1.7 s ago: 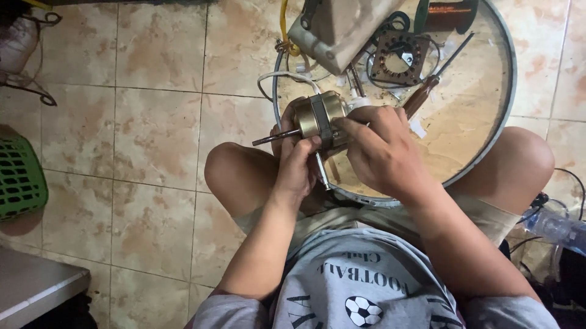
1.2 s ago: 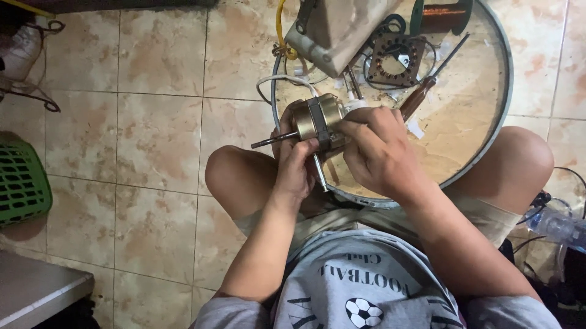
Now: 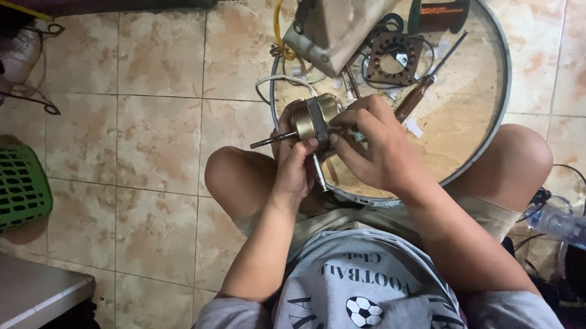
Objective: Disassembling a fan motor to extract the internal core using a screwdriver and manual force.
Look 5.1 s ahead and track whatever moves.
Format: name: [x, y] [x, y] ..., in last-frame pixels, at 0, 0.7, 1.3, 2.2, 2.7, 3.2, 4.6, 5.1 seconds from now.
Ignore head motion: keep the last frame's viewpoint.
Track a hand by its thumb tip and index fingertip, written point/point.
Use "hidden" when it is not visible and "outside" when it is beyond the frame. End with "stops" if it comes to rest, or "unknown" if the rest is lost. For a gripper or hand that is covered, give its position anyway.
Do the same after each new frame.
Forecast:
right hand: [335, 134]/[335, 122] [336, 129]/[335, 113] [333, 129]/[331, 112] [334, 136]/[332, 113] [336, 124]/[334, 102] [335, 124]/[332, 101] [334, 135]/[333, 125] [335, 136]/[336, 129]

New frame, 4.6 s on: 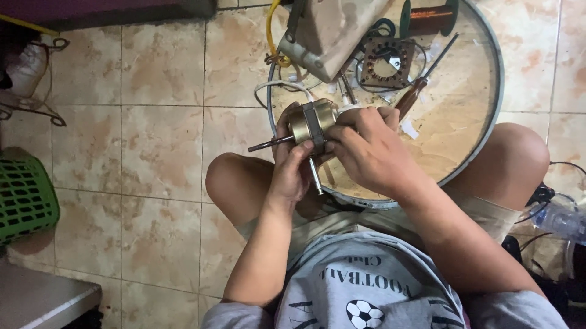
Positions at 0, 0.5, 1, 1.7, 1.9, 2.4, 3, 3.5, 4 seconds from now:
brass-colored fan motor with shaft and white gearbox: [313, 125] [312, 124] [312, 124] [309, 125] [309, 126] [298, 129] [306, 130] [311, 134] [298, 134]
left hand: [314, 143]/[296, 106] [312, 144]/[291, 103] [313, 145]/[293, 108] [309, 142]/[288, 104] [307, 143]/[287, 102] [289, 148]/[287, 116] [304, 148]/[287, 109] [317, 162]/[285, 109] [290, 148]/[280, 107]
right hand: [329, 139]/[327, 130] [329, 140]/[329, 134] [333, 134]/[334, 129] [331, 132]/[336, 133] [380, 102]/[377, 86] [379, 107]/[381, 101] [361, 104]/[362, 108] [369, 117]/[373, 94] [394, 106]/[400, 97]

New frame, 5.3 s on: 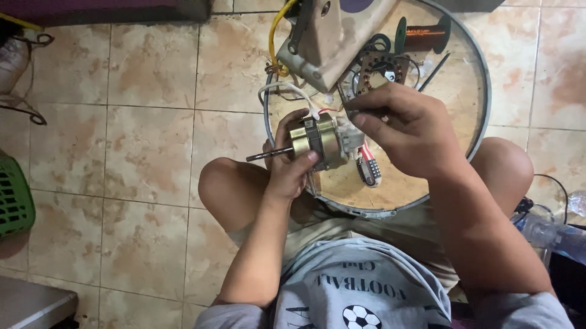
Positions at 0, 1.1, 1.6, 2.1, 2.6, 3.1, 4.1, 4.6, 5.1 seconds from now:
left hand: [319, 156]/[302, 113] [322, 150]/[310, 114] [324, 152]/[310, 113] [297, 136]/[306, 113] [283, 133]/[293, 111] [291, 135]/[299, 110] [309, 137]/[305, 111] [305, 139]/[302, 114] [311, 138]/[308, 111]
right hand: [360, 121]/[356, 103] [308, 131]/[294, 126] [341, 126]/[314, 126] [348, 132]/[314, 120] [372, 111]/[376, 108] [362, 107]/[368, 112] [326, 140]/[323, 135] [330, 142]/[329, 133] [330, 136]/[334, 130]

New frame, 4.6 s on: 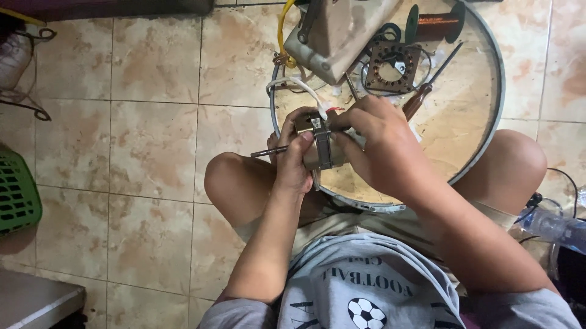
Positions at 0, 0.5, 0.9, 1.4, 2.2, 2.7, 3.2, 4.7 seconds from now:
brass-colored fan motor with shaft and white gearbox: [322, 146] [324, 143] [323, 145] [324, 144] [323, 146] [331, 124] [332, 116] [328, 120]
left hand: [310, 133]/[306, 108] [317, 132]/[313, 104] [312, 131]/[312, 109] [313, 131]/[313, 108] [313, 135]/[309, 107] [329, 136]/[314, 89] [332, 139]/[318, 82] [332, 138]/[306, 89]
right hand: [336, 136]/[335, 126] [336, 129]/[341, 123] [340, 132]/[344, 130] [341, 132]/[340, 123] [337, 135]/[336, 123] [346, 129]/[345, 121] [352, 127]/[344, 123] [352, 130]/[355, 109]

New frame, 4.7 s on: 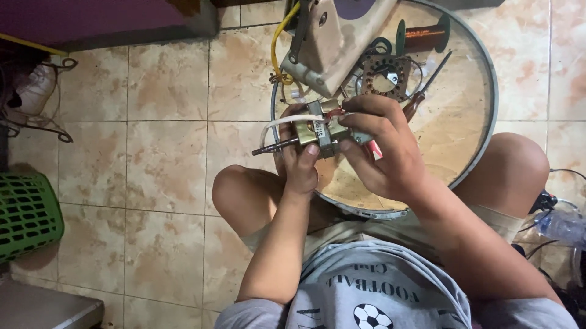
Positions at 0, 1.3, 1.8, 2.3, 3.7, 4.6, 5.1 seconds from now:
brass-colored fan motor with shaft and white gearbox: [320, 130] [320, 132] [318, 134] [320, 132] [329, 118] stops
left hand: [326, 147]/[301, 102] [325, 149]/[303, 103] [320, 154]/[301, 108] [321, 149]/[301, 105] [331, 139]/[312, 97] [329, 141]/[308, 98] [323, 144]/[305, 103]
right hand: [341, 138]/[342, 118] [338, 147]/[336, 141] [335, 148]/[335, 128] [334, 147]/[332, 139] [347, 135]/[346, 126] stops

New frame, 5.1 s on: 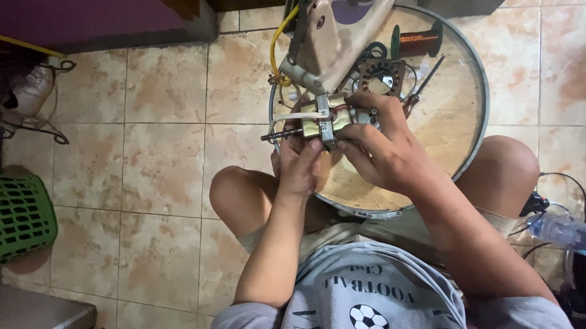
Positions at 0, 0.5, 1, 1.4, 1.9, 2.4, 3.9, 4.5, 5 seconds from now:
brass-colored fan motor with shaft and white gearbox: [325, 121] [323, 119] [320, 120] [319, 122] [319, 133] [309, 127] [289, 119] [292, 119] [303, 130]
left hand: [319, 146]/[301, 105] [323, 146]/[303, 100] [317, 141]/[303, 101] [309, 127]/[320, 131] [322, 148]/[301, 113] [292, 139]/[279, 106] [262, 125]/[266, 114] [267, 121]/[273, 110] [293, 134]/[278, 106]
right hand: [341, 137]/[339, 129] [337, 134]/[338, 129] [332, 137]/[335, 132] [330, 140]/[360, 87] [334, 158]/[348, 120] [329, 160]/[339, 115] [337, 139]/[348, 112] [332, 146]/[342, 119] [359, 143]/[357, 111]

